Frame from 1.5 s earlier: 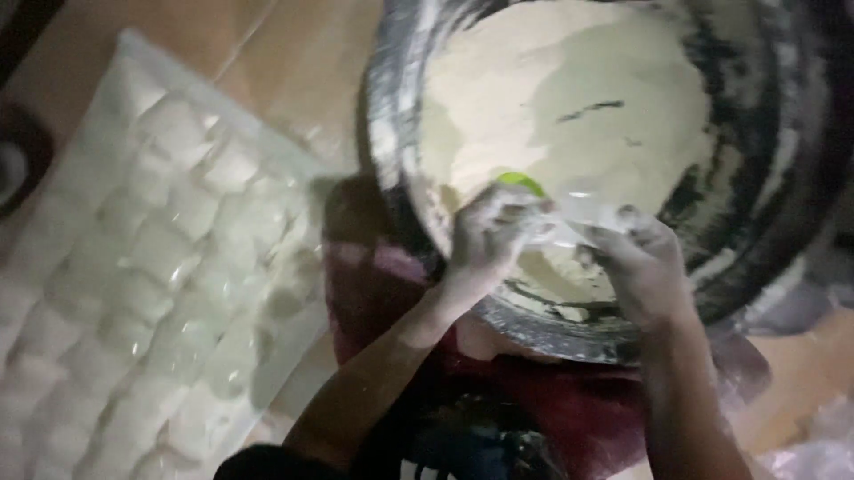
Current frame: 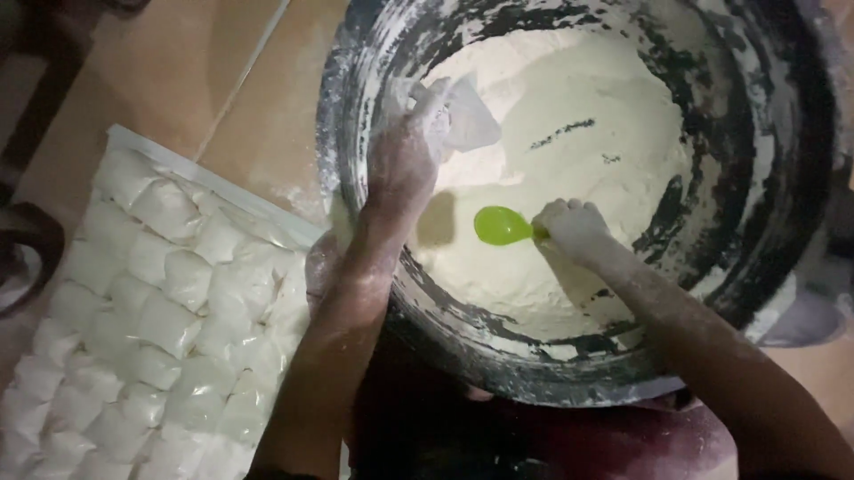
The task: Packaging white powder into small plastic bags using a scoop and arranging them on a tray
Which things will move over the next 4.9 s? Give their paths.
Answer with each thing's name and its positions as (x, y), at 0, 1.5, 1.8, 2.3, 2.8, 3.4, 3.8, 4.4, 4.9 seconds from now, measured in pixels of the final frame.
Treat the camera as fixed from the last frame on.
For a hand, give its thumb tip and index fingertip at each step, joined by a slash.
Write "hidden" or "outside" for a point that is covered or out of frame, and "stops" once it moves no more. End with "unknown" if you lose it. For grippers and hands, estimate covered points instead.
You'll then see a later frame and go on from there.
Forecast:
green plastic scoop: (511, 227) (601, 207) (566, 222) (580, 211) (594, 200) (483, 244) (561, 264) (563, 254) (566, 246)
small clear plastic bag: (456, 117) (500, 204) (487, 235) (511, 223) (535, 211) (508, 211) (508, 219) (515, 218) (521, 217)
left hand: (438, 124)/(447, 84) (494, 196)/(485, 182) (504, 202)/(500, 205) (548, 226)/(521, 243) (534, 204)/(521, 211) (510, 199)/(511, 199) (513, 214)/(516, 217) (526, 222)/(507, 233) (515, 208)/(506, 219)
right hand: (542, 238)/(540, 235) (656, 252)/(660, 228) (617, 267)/(617, 250) (544, 219)/(547, 229) (639, 222)/(671, 242) (491, 270)/(491, 259) (607, 294)/(601, 278) (528, 245)/(525, 255) (612, 259)/(595, 231)

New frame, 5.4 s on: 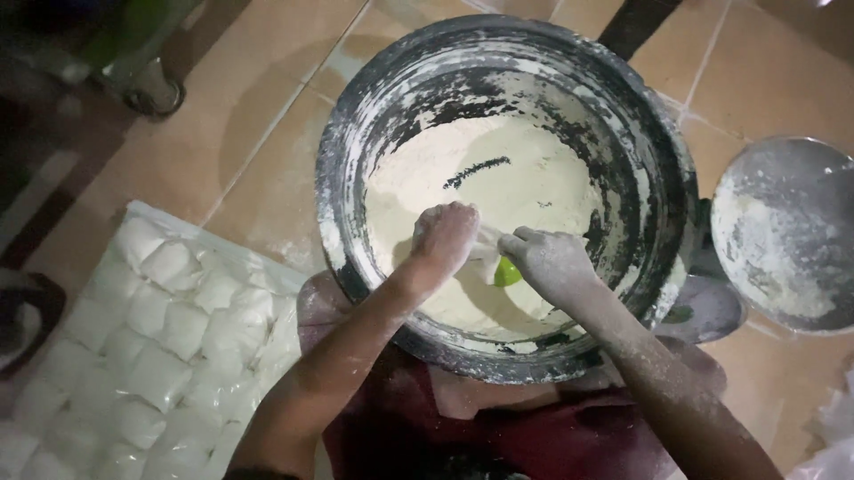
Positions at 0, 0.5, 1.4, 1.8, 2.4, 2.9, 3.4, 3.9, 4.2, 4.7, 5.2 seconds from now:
green plastic scoop: (508, 272) (508, 272) (508, 272) (508, 272) (501, 276) (456, 280) (661, 249) (842, 221) (809, 214) (486, 272) (506, 291)
small clear plastic bag: (486, 245) (700, 202) (803, 253) (790, 236) (790, 236) (790, 236) (790, 236) (793, 266) (778, 261) (753, 234) (745, 227)
left hand: (467, 228)/(465, 241) (695, 157)/(688, 158) (784, 207)/(836, 181) (590, 211)/(601, 175) (421, 233)/(429, 215) (427, 225)/(433, 217) (576, 223)/(596, 210) (761, 217)/(773, 222) (752, 201)/(771, 216) (755, 192)/(766, 172) (745, 194)/(742, 188)
right hand: (514, 252)/(515, 254) (727, 248)/(717, 214) (843, 288)/(847, 265) (658, 271)/(647, 258) (520, 260)/(518, 260) (480, 278)/(485, 278) (736, 284)/(753, 297) outside outside (549, 280)/(555, 287) (707, 258)/(739, 221)

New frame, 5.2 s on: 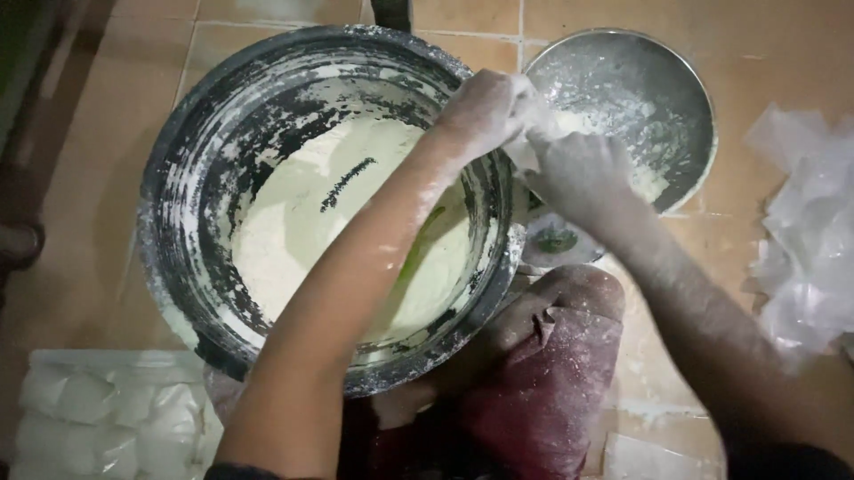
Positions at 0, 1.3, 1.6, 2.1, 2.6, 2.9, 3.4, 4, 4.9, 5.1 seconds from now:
small clear plastic bag: (536, 133) (238, 427) outside outside outside hidden hidden hidden hidden hidden
small clear plastic bag: hidden hidden hidden hidden hidden hidden hidden outside (426, 313) (416, 339)
left hand: (529, 104)/(527, 101) (207, 433)/(196, 368) outside outside outside outside (624, 414)/(639, 399) (689, 433)/(695, 422) (437, 366)/(425, 352) (371, 359)/(381, 360)
right hand: (521, 175)/(532, 131) (301, 472)/(221, 450) outside outside outside outside (685, 446)/(700, 438) (699, 474)/(703, 474) (409, 372)/(423, 362) (391, 393)/(404, 351)

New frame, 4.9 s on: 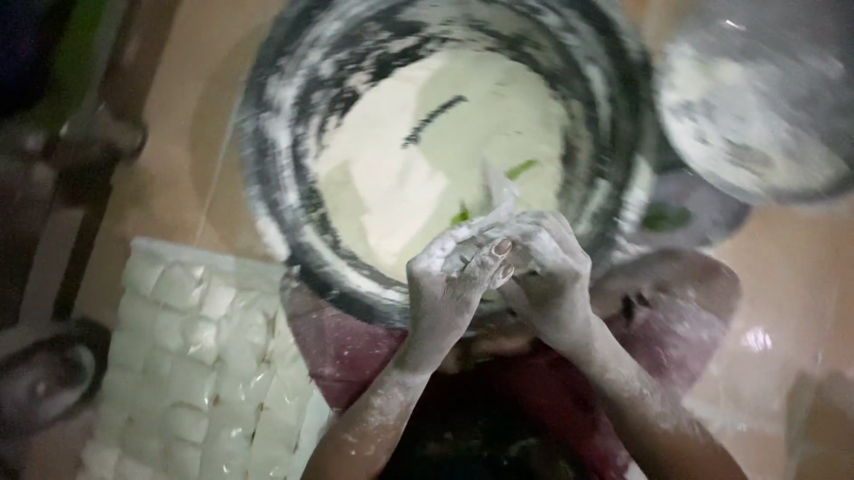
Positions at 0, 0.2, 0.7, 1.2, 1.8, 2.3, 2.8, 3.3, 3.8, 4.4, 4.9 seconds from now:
green plastic scoop: (466, 212) (466, 212) (466, 212) (479, 221) (494, 231) (489, 229) (493, 214) (500, 187) (498, 175) (496, 162) (476, 194)
small clear plastic bag: (496, 203) (477, 230) (431, 223) (454, 206) (367, 167) (376, 174) (381, 182) (410, 192) (421, 195) (445, 201) (413, 194)
left hand: (511, 243)/(497, 231) (439, 227)/(446, 234) (406, 233)/(404, 234) (418, 208)/(420, 195) (338, 178)/(334, 168) (343, 176)/(342, 166) (345, 183)/(337, 165) (402, 192)/(394, 184) (460, 213)/(461, 207) (426, 205)/(428, 181) (398, 189)/(393, 184)
right hand: (478, 246)/(495, 237) (449, 269)/(473, 228) (468, 214)/(475, 211) (449, 190)/(452, 176) (533, 206)/(521, 199) (510, 222)/(505, 208) (424, 240)/(433, 235) (539, 212)/(538, 182) (476, 214)/(481, 221) (558, 151)/(560, 157) (483, 207)/(488, 211)

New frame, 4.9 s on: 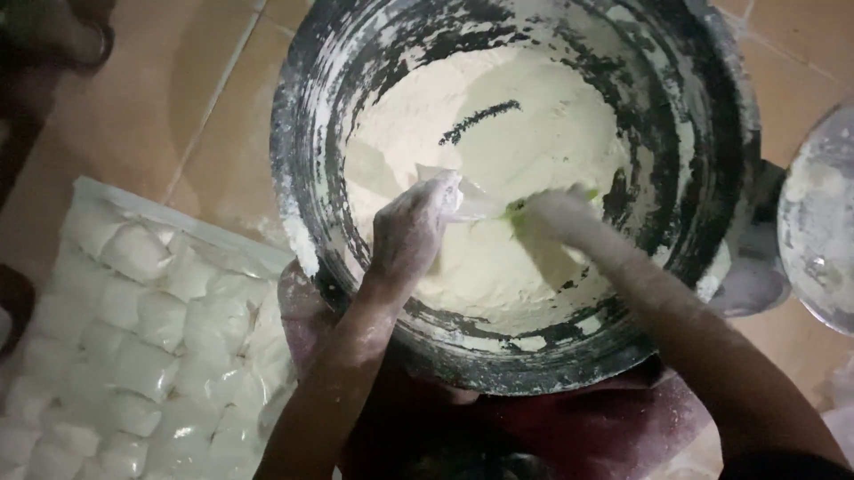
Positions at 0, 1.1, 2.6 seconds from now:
green plastic scoop: (518, 208) hidden (513, 251)
small clear plastic bag: (460, 197) (503, 248) (484, 193)
left hand: (456, 197)/(451, 190) (501, 234)/(496, 230) (474, 196)/(477, 172)
right hand: (525, 226)/(528, 231) (544, 264)/(550, 281) (553, 263)/(547, 252)

